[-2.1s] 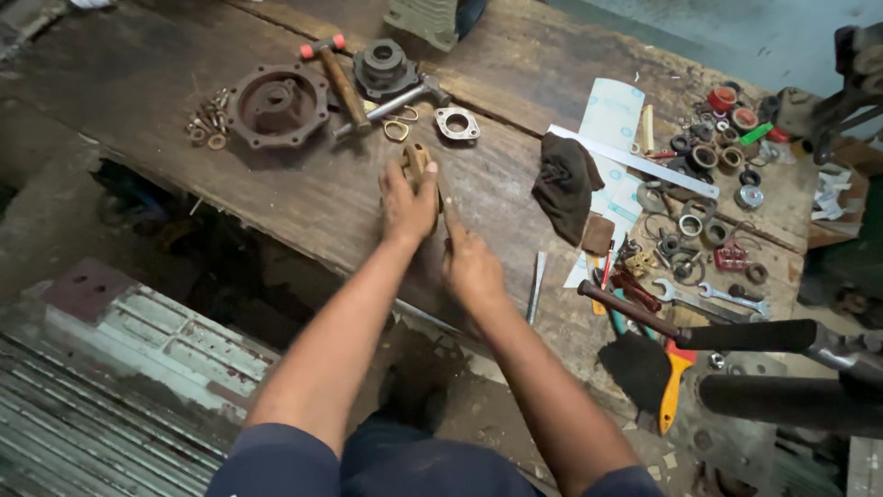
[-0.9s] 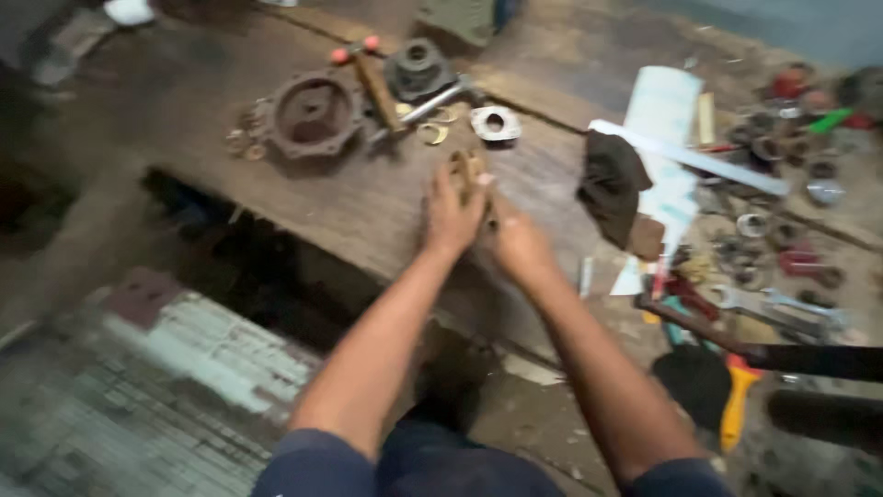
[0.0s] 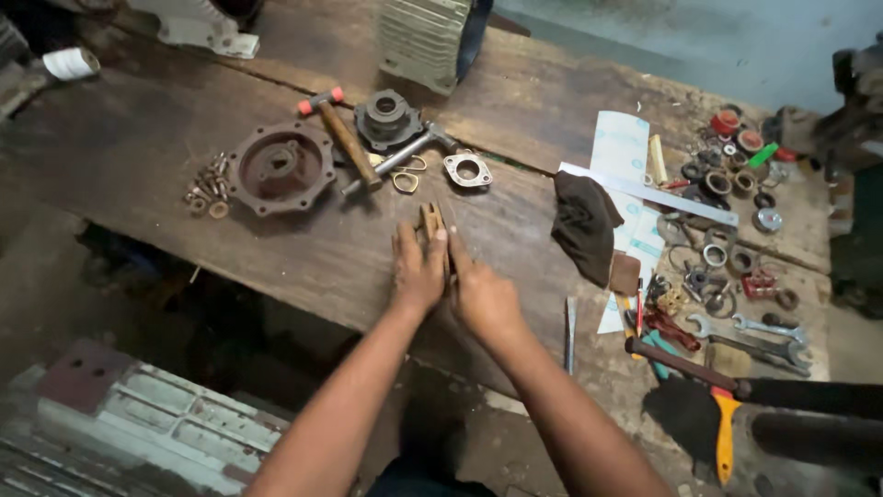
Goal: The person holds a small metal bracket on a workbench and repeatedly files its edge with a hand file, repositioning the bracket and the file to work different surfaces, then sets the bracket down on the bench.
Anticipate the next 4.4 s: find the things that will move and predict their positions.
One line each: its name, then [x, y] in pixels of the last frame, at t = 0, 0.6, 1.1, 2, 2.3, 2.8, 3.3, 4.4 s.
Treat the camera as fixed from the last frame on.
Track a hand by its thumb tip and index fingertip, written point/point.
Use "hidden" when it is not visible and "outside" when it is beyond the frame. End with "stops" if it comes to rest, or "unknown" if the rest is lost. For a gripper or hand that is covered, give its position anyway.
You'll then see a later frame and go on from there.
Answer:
round brass impeller-like part: [433, 232] [446, 234] [444, 234] [440, 236] [440, 250] [436, 254] [443, 235] [441, 234]
flat hand file: [453, 248] [466, 232] [463, 292] [458, 278] [459, 286] [472, 326] [473, 312] [464, 287]
left hand: [440, 236]/[418, 228] [457, 244]/[438, 223] [454, 247]/[424, 221] [445, 245]/[427, 223] [445, 264]/[428, 233] [445, 277]/[427, 236] [451, 236]/[430, 215] [451, 244]/[434, 222]
right hand: [461, 296]/[458, 247] [468, 300]/[473, 261] [463, 326]/[469, 277] [458, 332]/[461, 283] [458, 336]/[459, 286] [479, 385]/[479, 328] [471, 371]/[477, 317] [468, 333]/[468, 278]

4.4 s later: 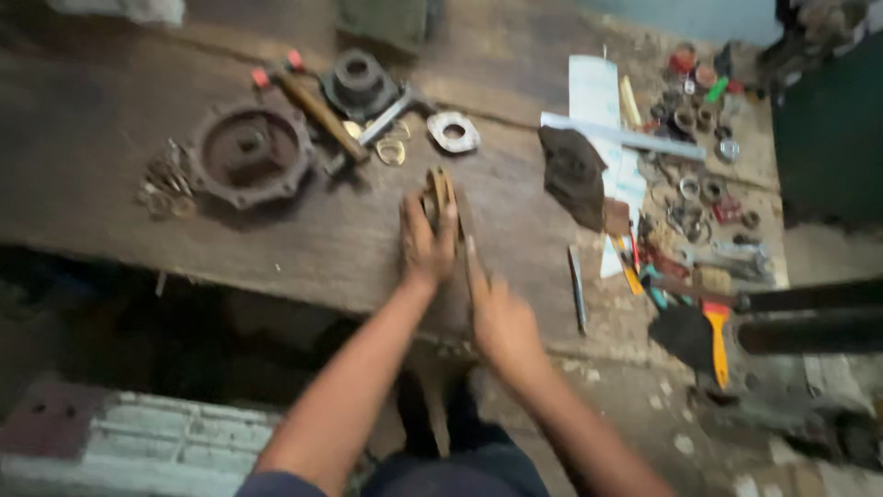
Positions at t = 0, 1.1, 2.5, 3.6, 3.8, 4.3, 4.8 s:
round brass impeller-like part: [440, 199] [440, 199] [438, 199] [440, 196] [441, 207] [444, 217] [434, 208]
flat hand file: [470, 248] [460, 197] [469, 259] [467, 230] [464, 230] [474, 266] [539, 272]
left hand: [454, 207]/[429, 188] [452, 208]/[423, 191] [449, 213]/[423, 189] [452, 205]/[427, 185] [449, 221]/[425, 193] [458, 242]/[429, 201] [441, 223]/[418, 194]
right hand: [482, 293]/[474, 239] [470, 261]/[465, 219] [471, 306]/[472, 246] [476, 297]/[474, 245] [477, 290]/[471, 235] [488, 302]/[480, 255] [527, 320]/[546, 273]

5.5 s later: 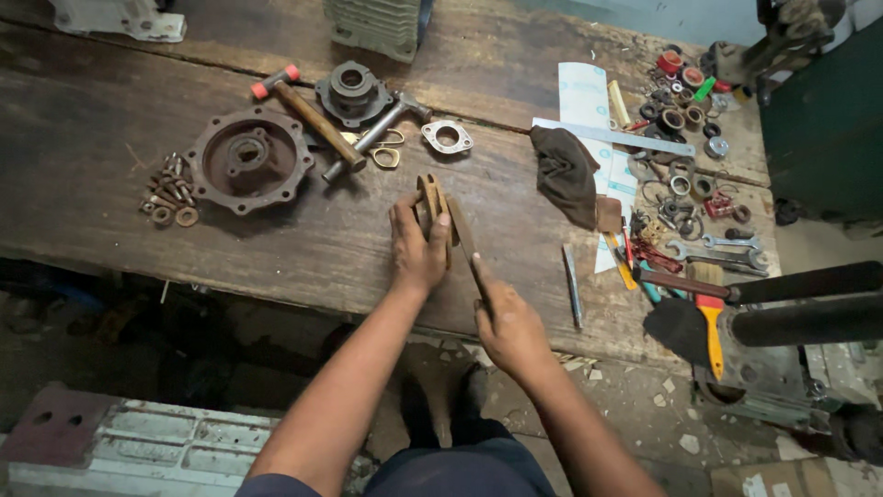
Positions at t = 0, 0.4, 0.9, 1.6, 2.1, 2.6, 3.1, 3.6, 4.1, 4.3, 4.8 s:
flat hand file: [472, 254] [463, 295] [468, 251] [471, 249] [459, 224] [462, 231] [483, 299] [474, 255] [464, 227] [467, 232] [471, 255]
right hand: [481, 310]/[478, 259] [476, 340]/[465, 307] [474, 306]/[473, 253] [481, 298]/[471, 243] [477, 285]/[466, 237] [469, 293]/[465, 243] [507, 351]/[490, 298] [486, 302]/[477, 253] [481, 292]/[471, 241] [485, 295]/[473, 243] [485, 287]/[470, 236]

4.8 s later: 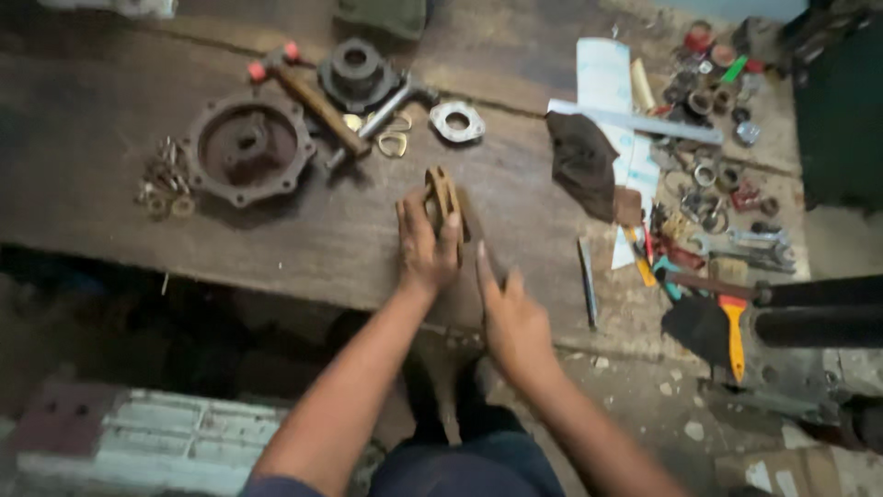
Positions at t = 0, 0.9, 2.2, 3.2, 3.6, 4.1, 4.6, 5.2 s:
round brass impeller-like part: [443, 202] [447, 204] [421, 201] [431, 207] [426, 207] [445, 207] [441, 205] [448, 212]
flat hand file: [480, 248] [490, 252] [473, 261] [535, 299] [484, 239] [476, 227] [488, 273] [484, 260]
left hand: [456, 218]/[428, 186] [460, 222]/[431, 188] [416, 190]/[397, 177] [445, 192]/[406, 185] [433, 196]/[401, 193] [459, 211]/[426, 197] [460, 206]/[427, 195] [467, 218]/[431, 200]
right hand: [495, 282]/[479, 229] [503, 303]/[502, 260] [491, 318]/[485, 272] [547, 345]/[549, 301] [494, 281]/[493, 240] [493, 281]/[485, 236] [494, 315]/[490, 258] [496, 310]/[488, 255]

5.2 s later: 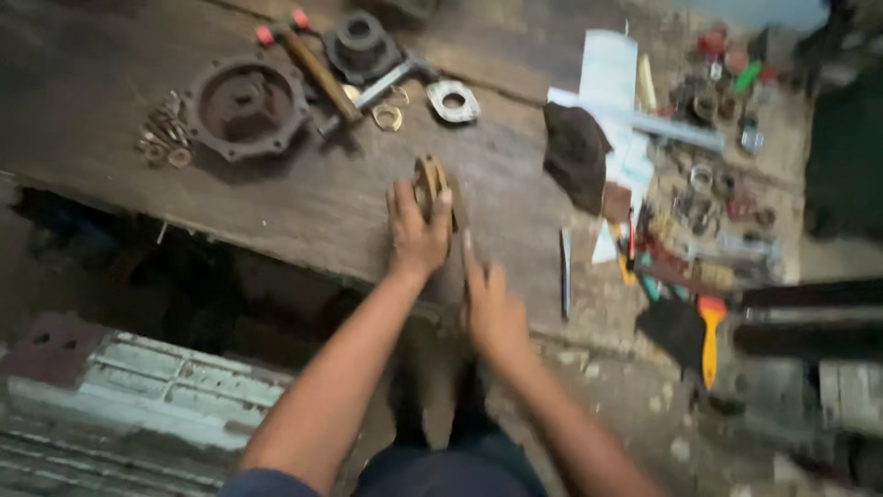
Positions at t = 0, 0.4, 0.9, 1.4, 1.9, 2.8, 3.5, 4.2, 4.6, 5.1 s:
flat hand file: [466, 240] [455, 199] [469, 247] [469, 227] [519, 297] [466, 223] [454, 197] [458, 216] [470, 246] [456, 204]
left hand: [451, 195]/[419, 175] [441, 192]/[414, 176] [449, 198]/[420, 175] [456, 200]/[426, 175] [446, 191]/[422, 169] [449, 166]/[415, 153] [437, 169]/[407, 164] [441, 182]/[416, 166] [450, 199]/[421, 176] [444, 191]/[421, 173]
right hand: [473, 292]/[470, 235] [464, 256]/[461, 213] [473, 292]/[471, 236] [478, 276]/[474, 228] [530, 342]/[522, 302] [473, 268]/[470, 214] [464, 259]/[460, 211] [475, 270]/[462, 222] [472, 284]/[470, 229] [468, 267]/[465, 216]

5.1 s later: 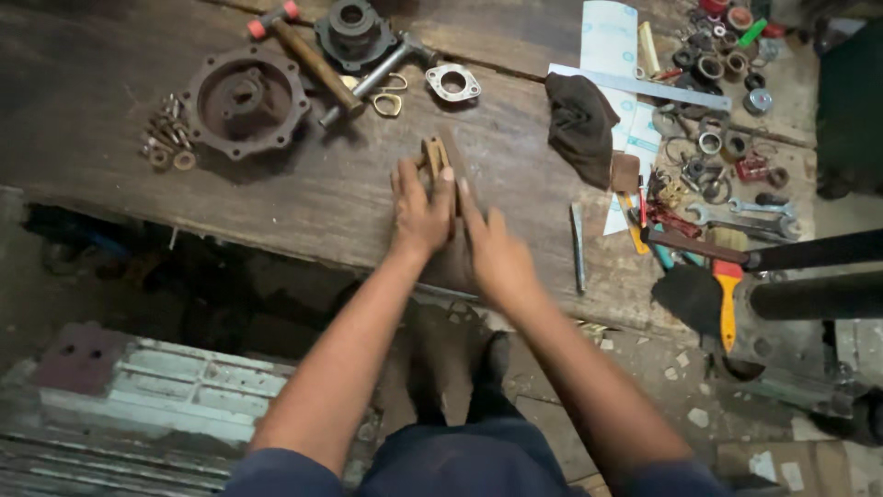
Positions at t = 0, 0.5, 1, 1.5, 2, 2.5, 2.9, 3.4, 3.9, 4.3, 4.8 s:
round brass impeller-like part: [439, 168] [444, 173] [438, 173] [433, 173] [422, 162] [439, 170] stops
flat hand file: [462, 186] [469, 184] [487, 269] [512, 268] [501, 247] [472, 222] [476, 238] [472, 231] [465, 184] [474, 238] [506, 223]
left hand: [449, 174]/[424, 157] [461, 183]/[431, 159] [451, 177]/[426, 156] [440, 172]/[413, 151] [435, 175]/[406, 146] [457, 187]/[422, 152] [460, 203]/[424, 158] [461, 207]/[425, 163] [456, 200]/[421, 160] [463, 207]/[428, 160] [464, 199]/[427, 157]
right hand: [478, 248]/[471, 198] [477, 244]/[473, 198] [502, 319]/[492, 266] [515, 323]/[525, 273] [511, 293]/[515, 245] [476, 275]/[479, 224] [476, 282]/[476, 222] [476, 286]/[477, 226] [471, 272]/[476, 215] [471, 285]/[479, 227] [502, 280]/[506, 237]

